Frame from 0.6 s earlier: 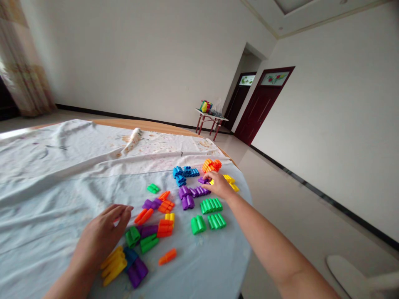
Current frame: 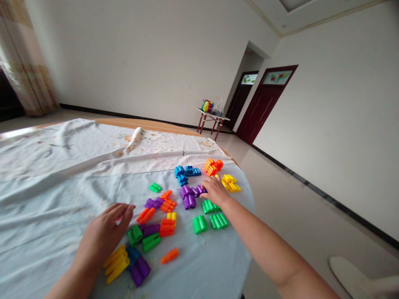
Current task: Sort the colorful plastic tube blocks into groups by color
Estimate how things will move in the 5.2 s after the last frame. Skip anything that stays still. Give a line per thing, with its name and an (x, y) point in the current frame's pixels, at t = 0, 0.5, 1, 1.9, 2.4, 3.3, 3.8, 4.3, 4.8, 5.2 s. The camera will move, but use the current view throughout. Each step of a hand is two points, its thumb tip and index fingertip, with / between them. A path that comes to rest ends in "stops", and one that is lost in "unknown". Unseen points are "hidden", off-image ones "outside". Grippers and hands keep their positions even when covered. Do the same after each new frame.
right hand: (200, 197)/(203, 190) (198, 197)/(190, 185) (199, 194)/(189, 184) (206, 189)/(199, 177) (208, 193)/(199, 183) (188, 165)/(191, 163) (189, 170)/(190, 165) (188, 171)/(192, 165) (161, 185)/(161, 181) (155, 195)/(149, 186)

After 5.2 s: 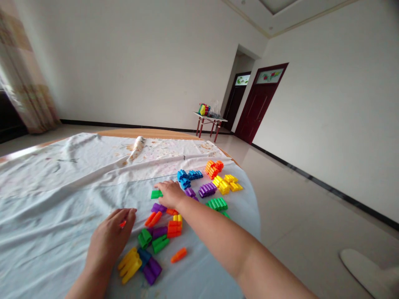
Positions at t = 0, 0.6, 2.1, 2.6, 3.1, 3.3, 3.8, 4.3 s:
small green tube block: (156, 194) hidden (166, 295) (227, 214) (226, 217) stops
left hand: (136, 214)/(136, 215) (131, 209)/(132, 211) (97, 230)/(96, 230) (96, 232)/(94, 231) unknown
right hand: (160, 199)/(154, 191) (168, 245)/(152, 246) outside/(156, 291) (227, 220)/(220, 206) (233, 223)/(222, 212) (231, 224)/(222, 211) (217, 223)/(211, 216) (175, 269)/(169, 257)

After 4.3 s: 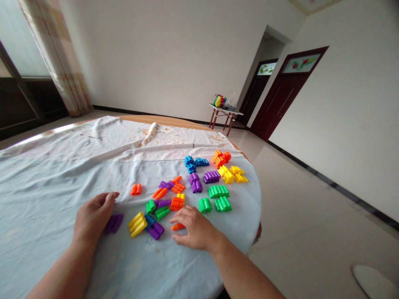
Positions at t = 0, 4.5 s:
single orange tube block: (178, 227) (225, 154)
right hand: (173, 235)/(169, 224) (225, 147)/(224, 148)

